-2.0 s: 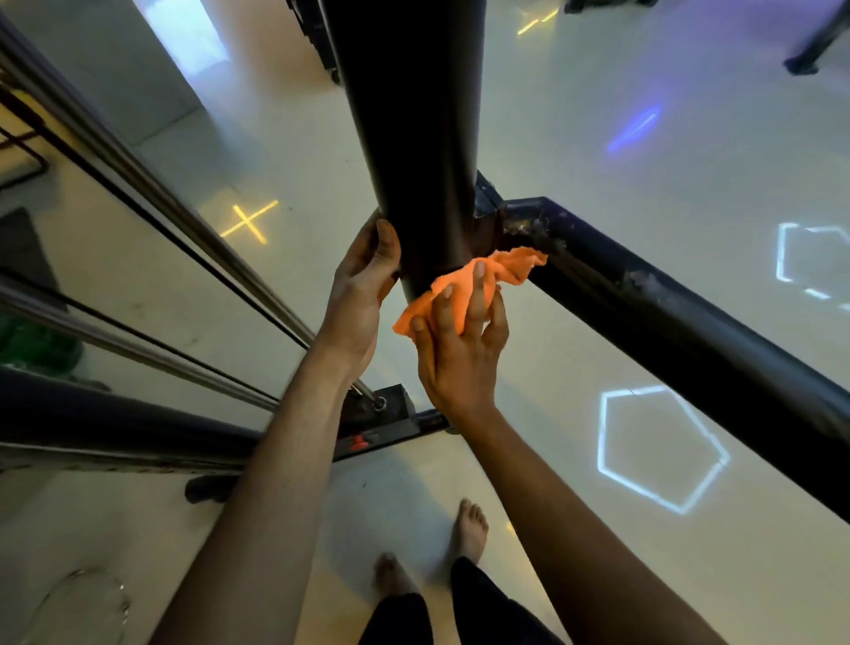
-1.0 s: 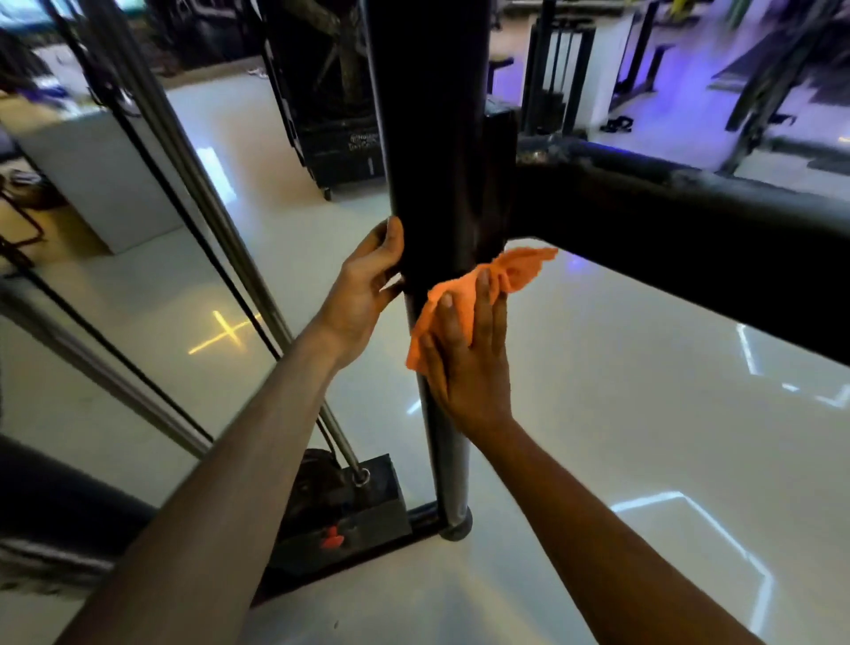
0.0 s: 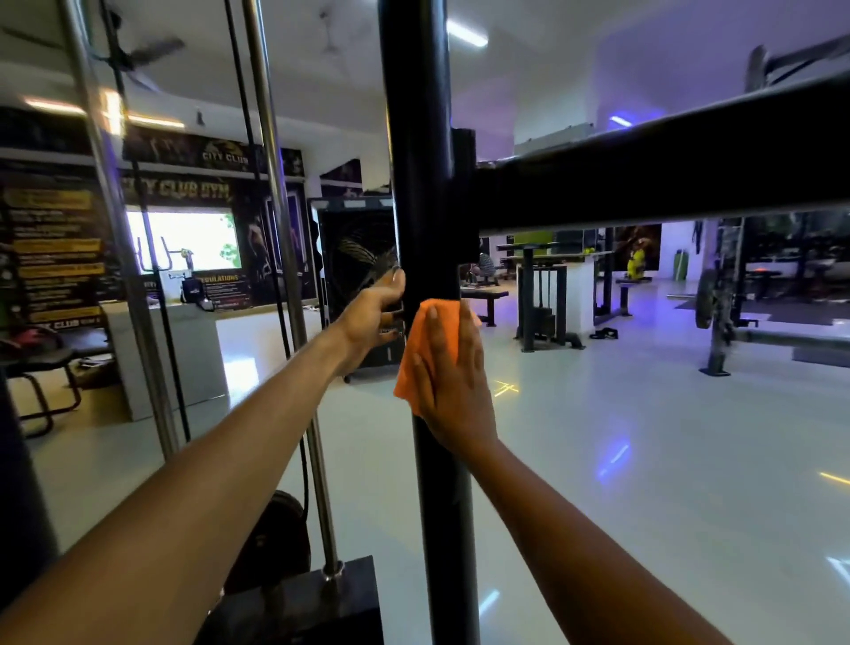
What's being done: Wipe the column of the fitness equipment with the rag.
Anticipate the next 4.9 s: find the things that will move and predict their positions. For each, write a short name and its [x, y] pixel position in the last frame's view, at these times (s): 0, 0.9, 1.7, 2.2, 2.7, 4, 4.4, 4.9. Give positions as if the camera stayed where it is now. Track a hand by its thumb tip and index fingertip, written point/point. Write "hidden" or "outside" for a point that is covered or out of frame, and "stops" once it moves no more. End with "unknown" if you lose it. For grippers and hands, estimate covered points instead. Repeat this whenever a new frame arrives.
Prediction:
orange rag: [436, 346] [435, 406] [443, 495] [444, 526] [446, 548] [445, 522] [449, 551] [451, 535]
left hand: [406, 274]/[421, 279] [414, 347]/[417, 335] [421, 410]/[425, 398] [424, 455]/[432, 446] [419, 470]/[432, 463] [420, 488]/[429, 476] [421, 495]/[428, 485] [421, 495]/[430, 487]
right hand: [406, 365]/[443, 308] [416, 414]/[451, 367] [422, 516]/[454, 461] [428, 539]/[461, 495] [431, 562]/[458, 518] [435, 536]/[466, 493] [436, 562]/[469, 514] [443, 546]/[472, 502]

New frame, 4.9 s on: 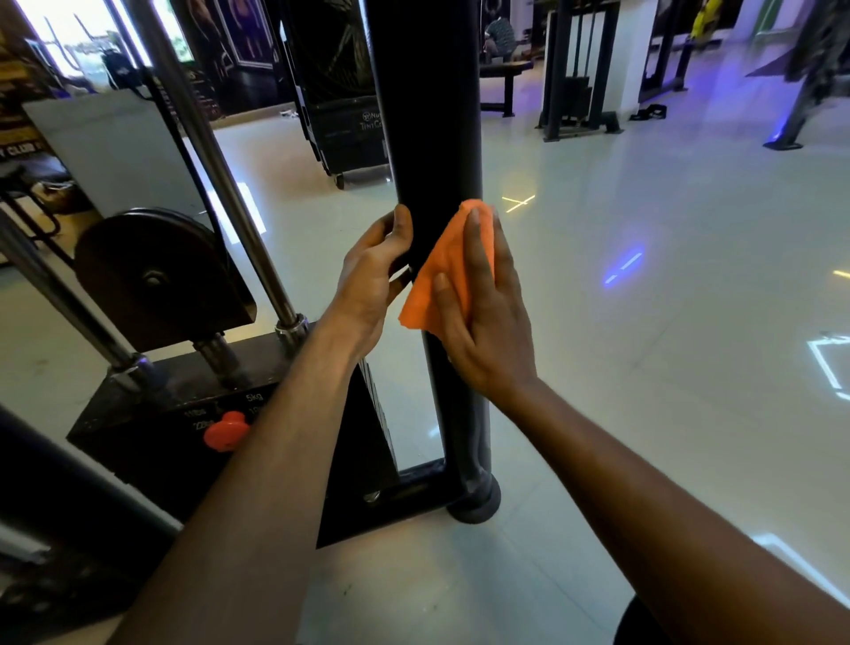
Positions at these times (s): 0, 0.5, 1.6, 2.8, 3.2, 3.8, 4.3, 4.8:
orange rag: [452, 266] [449, 309] [456, 375] [471, 461] [470, 489] [475, 491] [471, 489] [479, 488]
left hand: [404, 213]/[419, 212] [406, 236]/[422, 231] [429, 318]/[432, 307] [437, 402]/[445, 391] [441, 431]/[447, 423] [445, 435]/[455, 434] stops
right hand: [440, 281]/[485, 216] [432, 332]/[474, 274] [442, 394]/[479, 348] [460, 481]/[480, 443] [456, 496]/[488, 458] [463, 497]/[496, 455] [470, 485]/[497, 448] [480, 471]/[482, 459]

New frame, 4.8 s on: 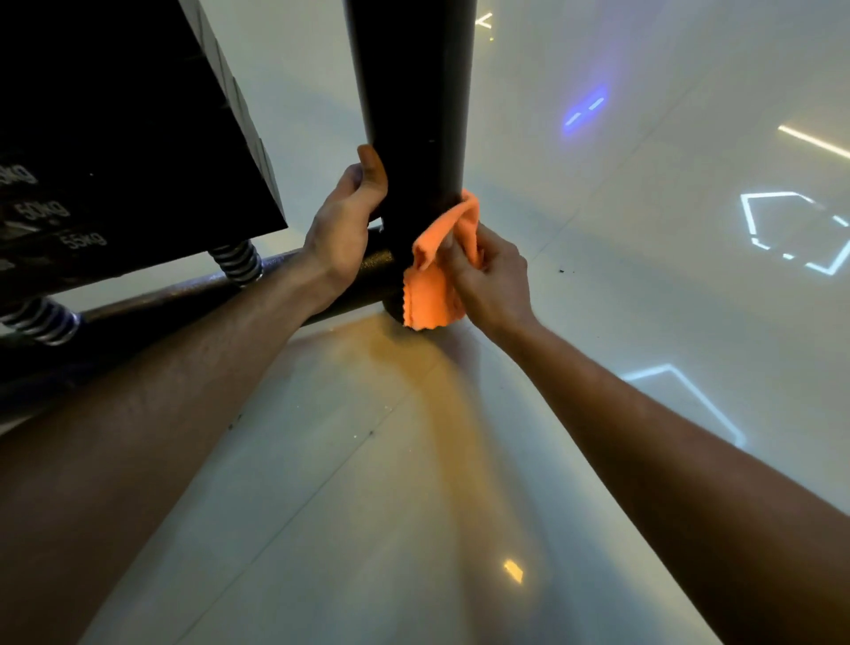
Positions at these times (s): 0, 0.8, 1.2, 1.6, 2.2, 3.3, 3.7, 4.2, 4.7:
orange rag: [441, 263] [435, 249] [436, 248] [432, 239] [433, 245] [622, 222] hidden hidden hidden
left hand: [378, 156]/[395, 169] [367, 149]/[405, 173] [379, 174]/[397, 191] [376, 184]/[397, 193] [375, 189]/[400, 194] [397, 214]/[382, 171] unknown
right hand: [444, 228]/[446, 223] [392, 285]/[418, 225] [399, 286]/[430, 227] [395, 265]/[443, 205] [397, 271]/[444, 211] [590, 249]/[567, 151] unknown

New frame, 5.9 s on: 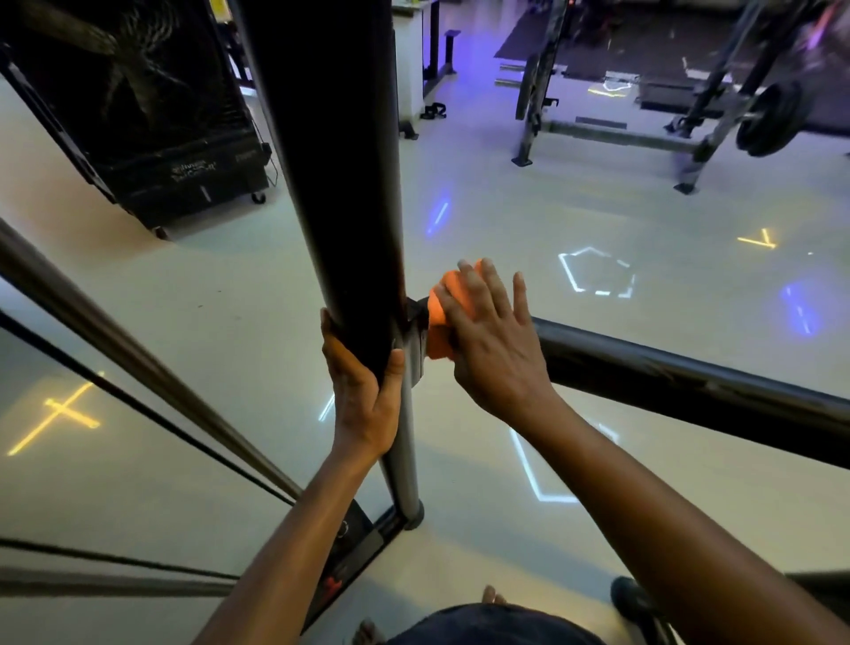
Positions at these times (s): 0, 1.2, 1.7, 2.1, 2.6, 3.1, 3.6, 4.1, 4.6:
orange rag: [454, 309] [400, 354] [419, 346] [469, 330] [470, 327] [472, 328] [493, 332] [577, 356] [602, 362]
left hand: [398, 347]/[325, 309] [342, 339]/[340, 302] [351, 337]/[345, 303] [401, 332]/[328, 302] [405, 348]/[331, 314] [402, 366]/[340, 337] [409, 355]/[405, 313] [477, 374]/[477, 331] [486, 325]/[493, 300]
right hand: [457, 335]/[449, 280] [393, 339]/[418, 282] [412, 333]/[416, 282] [439, 336]/[445, 289] [437, 336]/[439, 291] [442, 330]/[441, 293] [478, 342]/[476, 298] [552, 374]/[561, 324] [568, 370]/[579, 331]

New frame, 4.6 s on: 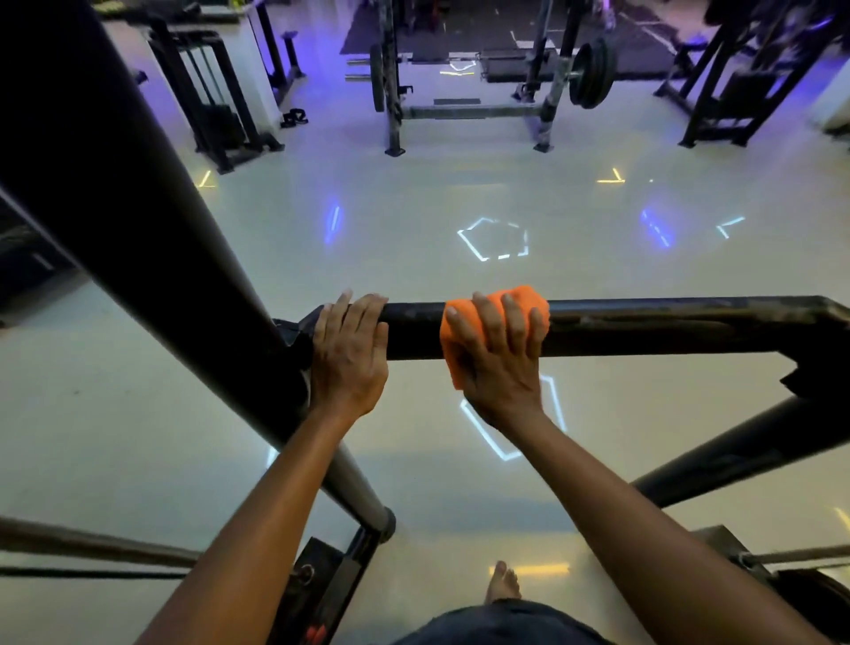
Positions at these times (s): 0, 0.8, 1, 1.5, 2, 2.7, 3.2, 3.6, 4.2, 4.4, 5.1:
orange rag: [491, 327] [463, 321] [512, 322] [537, 322] [577, 324] [597, 322] [614, 321] [651, 320] [645, 318] [700, 316] [722, 318]
left hand: [376, 324]/[378, 298] [387, 326]/[383, 301] [396, 329]/[390, 300] [396, 330]/[394, 302] [446, 333]/[448, 302] [539, 320]/[540, 302] [553, 321]/[546, 301] [562, 322]/[559, 298] [582, 322]/[576, 299] [578, 322]/[575, 298] [640, 322]/[633, 298]
right hand: [466, 344]/[464, 304] [441, 341]/[433, 302] [482, 332]/[486, 299] [511, 332]/[516, 297] [545, 330]/[559, 296] [560, 345]/[569, 302] [579, 340]/[582, 303] [610, 328]/[616, 296] [612, 332]/[615, 296] [670, 322]/[677, 292] [692, 339]/[697, 302]

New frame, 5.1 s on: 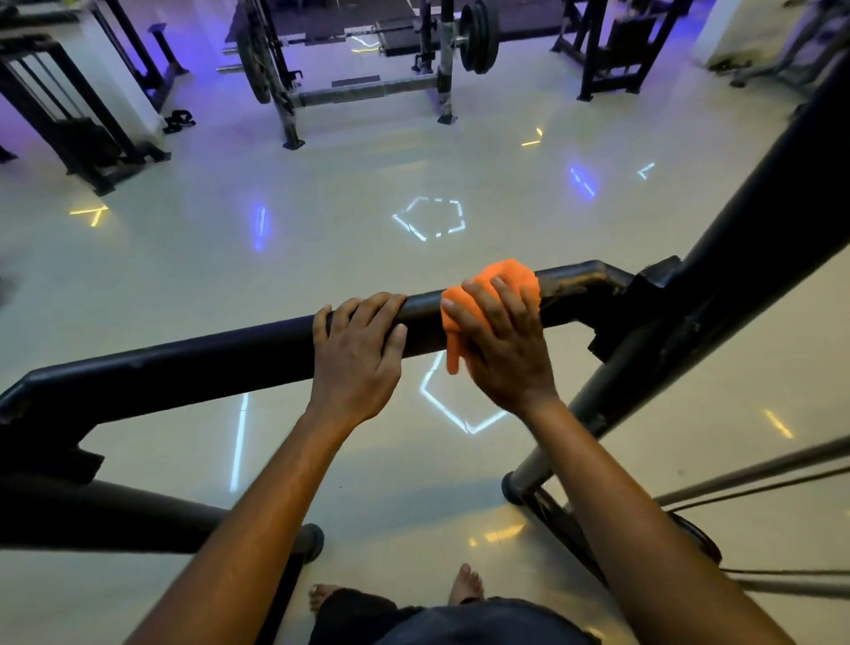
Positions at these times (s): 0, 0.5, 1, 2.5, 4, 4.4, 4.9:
orange rag: [489, 303] [538, 296] [567, 288] [577, 289] [577, 285] [574, 299] [673, 317]
left hand: [395, 326]/[398, 298] [410, 328]/[408, 296] [435, 321]/[436, 290] [500, 306]/[502, 275] [510, 290]/[521, 276] [515, 299]/[527, 271] [614, 275]/[652, 231]
right hand: [469, 330]/[459, 291] [510, 302]/[510, 271] [541, 294]/[545, 262] [554, 295]/[562, 259] [558, 305]/[561, 264] [555, 305]/[561, 266] [672, 286]/[724, 228]

